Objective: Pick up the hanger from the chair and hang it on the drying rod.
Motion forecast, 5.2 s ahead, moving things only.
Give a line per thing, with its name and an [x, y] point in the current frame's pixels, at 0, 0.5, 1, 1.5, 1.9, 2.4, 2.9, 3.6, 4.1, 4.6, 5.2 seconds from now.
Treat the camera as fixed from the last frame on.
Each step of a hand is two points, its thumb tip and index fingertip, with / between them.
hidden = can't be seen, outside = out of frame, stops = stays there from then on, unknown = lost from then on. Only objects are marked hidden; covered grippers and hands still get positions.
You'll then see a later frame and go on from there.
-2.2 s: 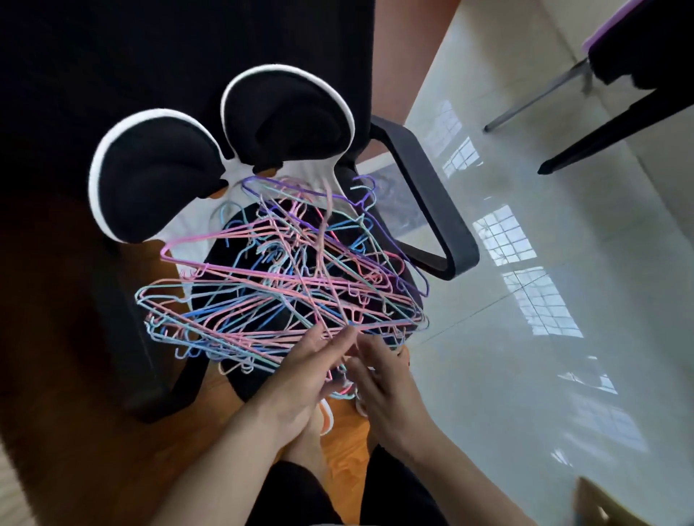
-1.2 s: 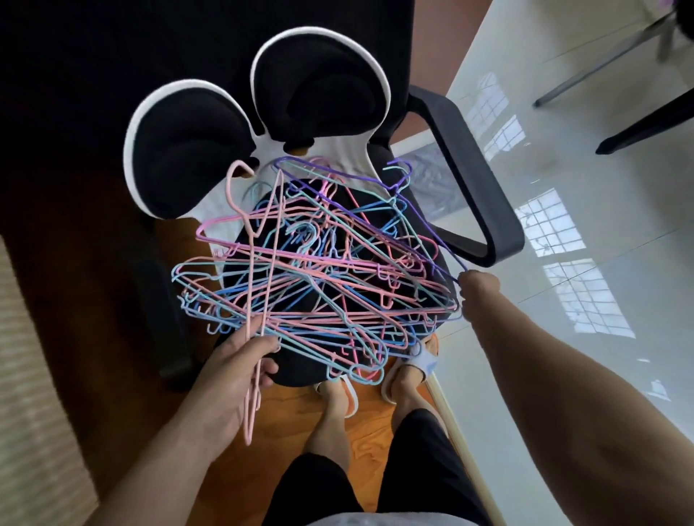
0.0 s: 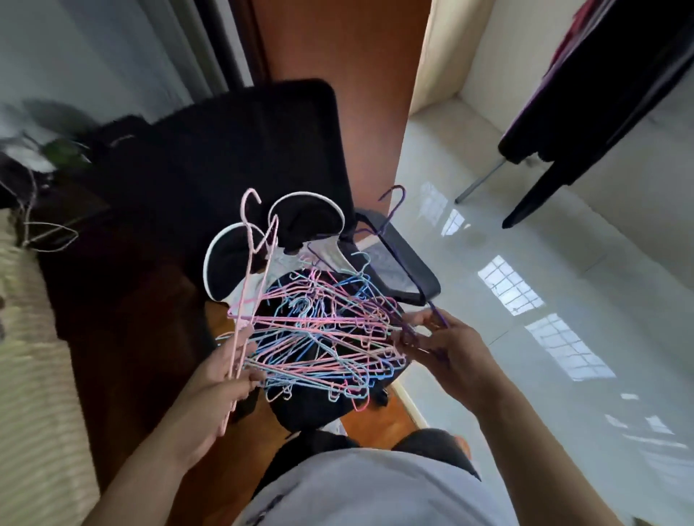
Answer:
pale pink hanger: [249, 298] outside hidden hidden hidden hidden hidden hidden outside hidden hidden
purple hanger: [380, 271] outside outside outside outside outside outside outside outside hidden hidden
left hand: [252, 388]/[260, 328] [618, 271]/[656, 249] outside outside outside outside outside outside outside [500, 414]/[510, 407] [337, 449]/[346, 438]
right hand: [415, 348]/[410, 326] outside outside unknown

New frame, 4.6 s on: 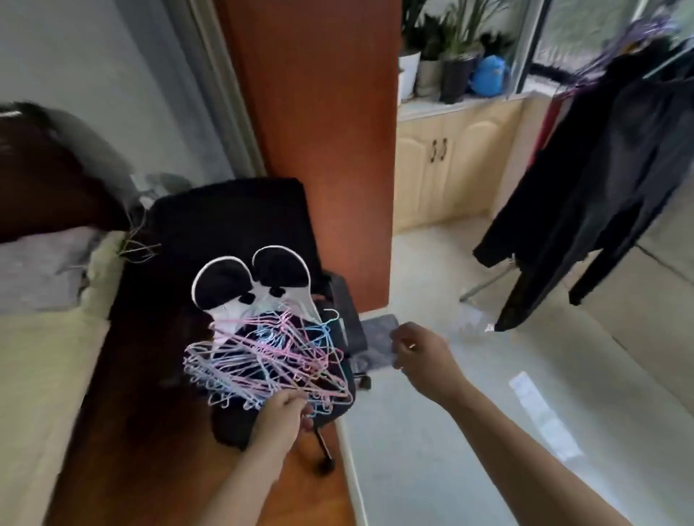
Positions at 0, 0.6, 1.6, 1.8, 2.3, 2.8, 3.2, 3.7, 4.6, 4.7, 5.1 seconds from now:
teal hanger: hidden [280, 324] [302, 329] [297, 327] [269, 325] [223, 333] [217, 346] [212, 347] [201, 313] [223, 312] [419, 340]
rose pink hanger: hidden [289, 338] [289, 338] [289, 338] [289, 338] [289, 338] [284, 336] [279, 335] [291, 292] [310, 280] [553, 380]
left hand: [300, 403]/[311, 402] [194, 401]/[204, 397] [234, 364]/[243, 362] [236, 363]/[244, 359] [255, 362]/[261, 359] [262, 346]/[264, 360] [248, 360]/[243, 365] [242, 360]/[240, 367] [221, 343]/[219, 348] [235, 348]/[232, 352] [412, 388]/[425, 367]
right hand: [403, 348]/[394, 354] [311, 379]/[302, 384] [338, 370]/[338, 376] [331, 363]/[328, 364] [307, 350]/[300, 351] [256, 355]/[250, 361] [318, 347]/[317, 347] [311, 338]/[313, 340] [287, 329]/[293, 325] [306, 330]/[308, 321] [545, 467]/[560, 466]

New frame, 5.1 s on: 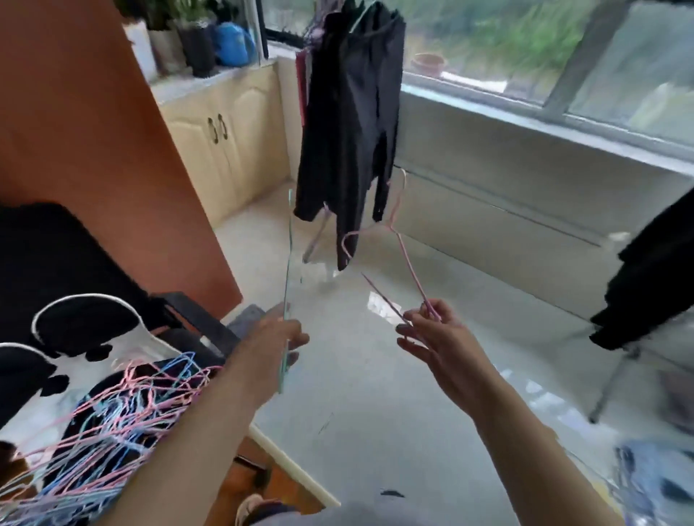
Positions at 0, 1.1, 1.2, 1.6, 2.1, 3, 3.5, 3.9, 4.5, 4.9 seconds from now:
teal hanger: [287, 293] [590, 52] [609, 65] [669, 27] [678, 32] outside outside outside hidden hidden
rose pink hanger: [388, 266] outside outside outside outside outside outside outside hidden hidden
left hand: [302, 334]/[304, 313] [562, 84]/[582, 74] [581, 86]/[599, 82] [642, 61]/[657, 56] [652, 59]/[663, 60] [647, 89]/[655, 91] [643, 107]/[652, 110] [600, 135]/[607, 139] [275, 294]/[285, 293] outside
right hand: [408, 322]/[415, 315] outside outside outside outside outside outside outside [327, 231]/[321, 238] [123, 434]/[130, 449]

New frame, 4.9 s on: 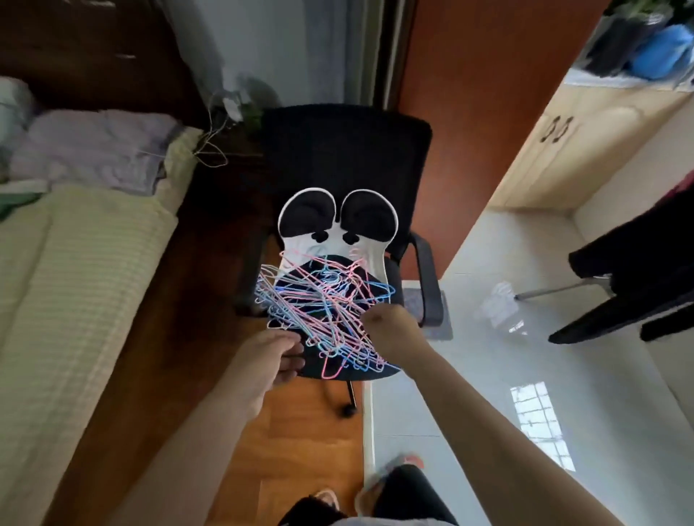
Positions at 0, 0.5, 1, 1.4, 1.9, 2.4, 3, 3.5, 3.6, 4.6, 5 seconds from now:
salmon pink hanger: hidden [336, 258] [341, 269] [337, 259] [334, 244] [306, 258] [290, 262] [295, 237] [299, 230] outside outside
light pink hanger: hidden hidden hidden hidden [330, 239] [330, 239] [333, 266] [357, 249] [370, 248] outside outside
left hand: [290, 342]/[301, 339] [279, 309]/[287, 309] [300, 301]/[307, 301] [288, 304]/[294, 304] [327, 293]/[327, 300] [310, 294]/[308, 299] [289, 294]/[285, 292] [290, 276]/[293, 280] [290, 270]/[293, 275] [685, 381]/outside outside
right hand: [372, 322]/[365, 334] [375, 331]/[370, 337] [389, 306]/[384, 304] [370, 296]/[367, 299] [357, 297]/[349, 302] [347, 288]/[343, 292] [367, 300]/[361, 307] [394, 301]/[383, 304] [403, 302]/[393, 305] outside outside

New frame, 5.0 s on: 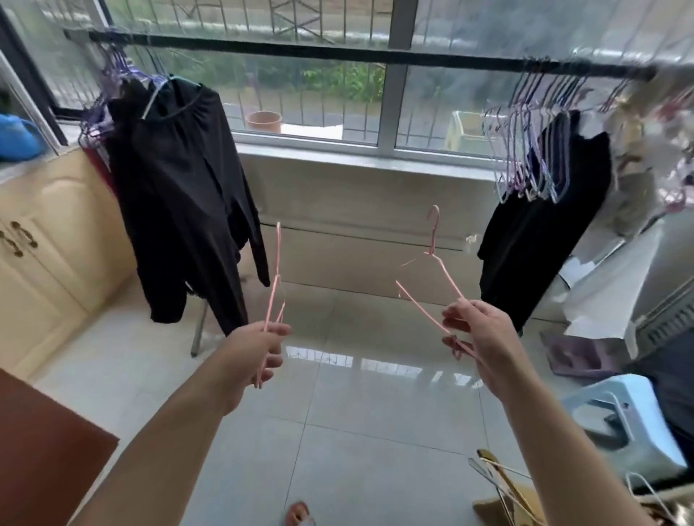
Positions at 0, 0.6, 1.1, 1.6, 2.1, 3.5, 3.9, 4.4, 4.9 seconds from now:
salmon pink hanger: [272, 309] [388, 159] [410, 122] [431, 128] [472, 138] [506, 119] hidden hidden hidden
light pink hanger: [436, 287] [500, 155] [511, 115] [521, 119] [521, 119] [521, 119] hidden hidden hidden
left hand: [276, 355]/[293, 336] [378, 174]/[388, 170] [405, 138]/[411, 133] [424, 141]/[435, 143] [487, 191]/[488, 170] [391, 213]/[397, 214] [245, 332]/[255, 329] outside outside
right hand: [456, 305]/[446, 315] [525, 181]/[510, 192] [521, 130]/[510, 141] [530, 125]/[524, 128] [468, 156]/[457, 148] [467, 171]/[465, 160] [322, 264]/[315, 273] outside outside

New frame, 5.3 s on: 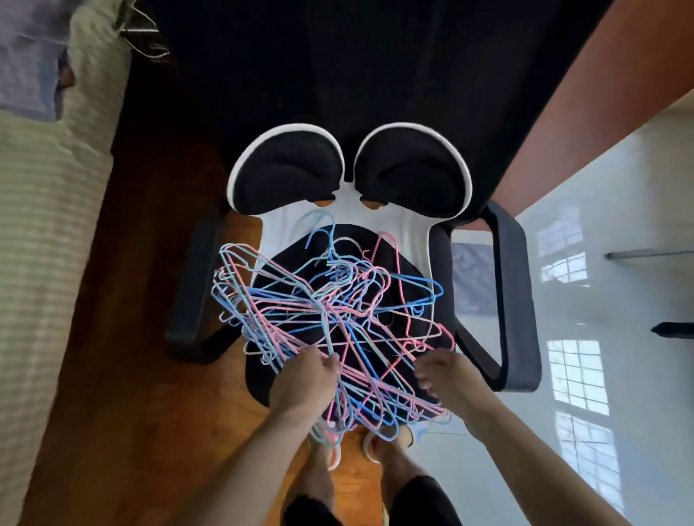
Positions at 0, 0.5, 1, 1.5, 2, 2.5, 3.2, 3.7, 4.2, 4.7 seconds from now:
light blue hanger: [306, 331] [299, 315] [314, 321] [406, 351] [239, 325] [223, 311] [201, 313] [193, 370] hidden hidden
mint green hanger: hidden hidden [279, 318] [279, 318] [304, 330] [310, 318] [317, 309] [529, 407] hidden hidden
left hand: [333, 350]/[325, 375] [333, 348]/[330, 358] [367, 363]/[358, 382] [356, 432]/[367, 391] [185, 428]/[198, 351] [176, 419]/[182, 354] [158, 407]/[174, 333] [128, 488]/[194, 396] unknown
right hand: [428, 374]/[418, 380] [393, 391]/[379, 390] [361, 349]/[326, 374] [361, 377]/[348, 353] [362, 410]/[355, 413] [347, 399]/[346, 389] [365, 405]/[352, 419] outside unknown

